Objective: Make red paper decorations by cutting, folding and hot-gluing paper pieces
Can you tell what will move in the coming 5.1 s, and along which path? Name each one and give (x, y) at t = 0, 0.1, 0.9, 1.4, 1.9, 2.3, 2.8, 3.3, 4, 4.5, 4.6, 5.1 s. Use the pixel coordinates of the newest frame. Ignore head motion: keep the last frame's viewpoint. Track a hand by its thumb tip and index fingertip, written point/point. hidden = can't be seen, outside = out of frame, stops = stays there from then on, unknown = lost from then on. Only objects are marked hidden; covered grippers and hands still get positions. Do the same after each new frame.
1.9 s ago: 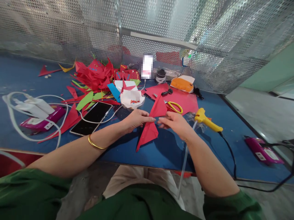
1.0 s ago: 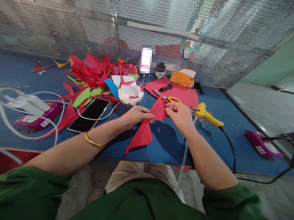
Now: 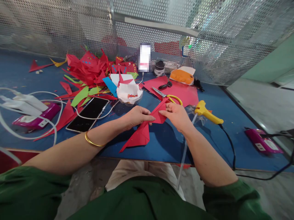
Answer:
folded red paper decoration: (147, 123) (147, 123) (146, 124) (145, 124) (146, 126) (148, 118) (150, 118) (152, 118) (153, 117) (153, 115) stops
left hand: (156, 119)/(151, 124) (156, 119)/(151, 124) (153, 119)/(149, 123) (152, 119)/(149, 123) (156, 123)/(151, 126) (152, 109)/(150, 114) (151, 107)/(152, 111) (148, 129)/(153, 131) (152, 128)/(151, 131) (152, 127)/(149, 130) (152, 126)/(148, 130) (151, 126)/(147, 127)
right hand: (159, 112)/(159, 109) (159, 112)/(159, 110) (167, 109)/(162, 105) (182, 96)/(180, 96) (162, 105)/(166, 104) (160, 113)/(156, 109) (155, 135)/(148, 132) (158, 132)/(154, 130) (158, 130)/(158, 125) (158, 127)/(158, 129) stops

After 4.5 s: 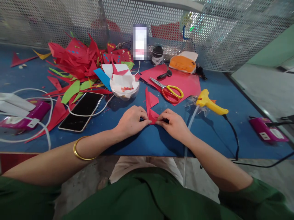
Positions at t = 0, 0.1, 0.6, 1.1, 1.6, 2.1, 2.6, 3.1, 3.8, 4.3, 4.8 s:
right hand: (157, 121)/(157, 123) (157, 121)/(158, 123) (157, 121)/(159, 123) (157, 121)/(159, 122) (168, 120)/(162, 110) (160, 137)/(154, 123) (161, 140)/(156, 124) (159, 141)/(155, 125) (158, 141)/(155, 124) (158, 141)/(154, 124) (161, 129)/(154, 121)

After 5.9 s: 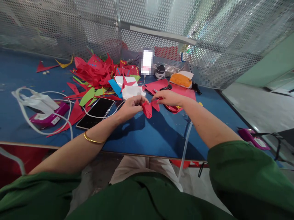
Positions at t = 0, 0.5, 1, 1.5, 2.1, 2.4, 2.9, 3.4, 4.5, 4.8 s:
folded red paper decoration: (149, 108) (146, 101) (158, 111) (157, 113) (156, 113) (156, 117) (156, 114) (156, 114) (156, 112) (156, 111)
left hand: (141, 110)/(148, 105) (138, 100)/(141, 89) (155, 113)/(150, 118) (153, 116)/(151, 117) (153, 118)/(149, 119) (150, 122)/(151, 122) (153, 128)/(152, 129) (151, 126)/(150, 128) (158, 126)/(159, 123) (157, 125)/(159, 122)
right hand: (157, 103)/(151, 102) (157, 96)/(157, 97) (159, 112)/(163, 115) (158, 116)/(161, 119) (163, 128)/(157, 127) (162, 130)/(159, 131) (161, 127)/(162, 130) (161, 125)/(162, 128) (161, 125)/(162, 121) (162, 125)/(161, 118)

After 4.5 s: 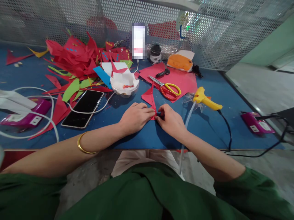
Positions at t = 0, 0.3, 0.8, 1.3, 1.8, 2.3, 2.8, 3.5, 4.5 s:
folded red paper decoration: (151, 102) (151, 102) (151, 101) (151, 101) (151, 103) (150, 104) (149, 107) (149, 107) (155, 94)
left hand: (153, 118)/(155, 115) (152, 117)/(155, 113) (153, 122)/(155, 122) (152, 126)/(157, 122) (150, 125)/(156, 122) (149, 126)/(154, 123) (148, 93)/(150, 87) (149, 103)/(155, 103) (155, 108)/(155, 100)
right hand: (157, 117)/(158, 112) (159, 116)/(157, 109) (161, 118)/(158, 112) (165, 123)/(159, 114) (162, 128)/(156, 118) (160, 128)/(155, 119) (161, 123)/(158, 123) (158, 112)/(153, 107) (160, 90)/(162, 96)

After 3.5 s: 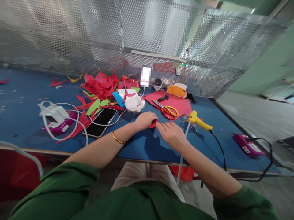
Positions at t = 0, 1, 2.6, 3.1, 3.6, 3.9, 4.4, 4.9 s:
folded red paper decoration: (153, 123) (158, 113) (161, 129) (161, 129) (161, 129) (158, 130) (164, 126) (164, 126)
white paper bowl: (135, 104) (135, 104) (139, 110) (131, 105) stops
blue paper piece: (119, 99) (119, 99) (119, 99) (115, 91) (110, 79) (125, 97) (137, 104) (141, 116)
scissors with red and yellow handles: (166, 109) (166, 109) (166, 109) (164, 109) (165, 109) (166, 109) (165, 108) (170, 101)
left hand: (153, 120)/(157, 120) (158, 124)/(158, 118) (128, 110)/(132, 106) unknown
right hand: (160, 127)/(156, 123) (162, 110)/(163, 115) (159, 114)/(155, 109) (171, 111)/(170, 111) unknown

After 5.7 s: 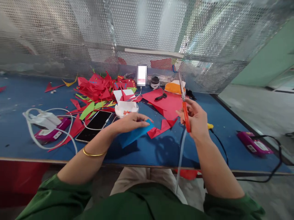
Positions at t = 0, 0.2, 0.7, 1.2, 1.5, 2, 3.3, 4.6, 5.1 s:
blue paper piece: (141, 137) (143, 142) (149, 125) (140, 116) (141, 115) (144, 112) (128, 100) stops
scissors with red and yellow handles: (185, 107) (182, 106) (187, 108) (157, 112) (156, 115) (161, 114) (160, 122) stops
right hand: (175, 111)/(181, 99) (174, 111)/(180, 101) (178, 112)/(183, 105) (148, 118)/(153, 110) (148, 122)/(153, 114) (151, 119)/(156, 112) (153, 130)/(155, 120) (152, 132)/(154, 121) (153, 131)/(153, 121)

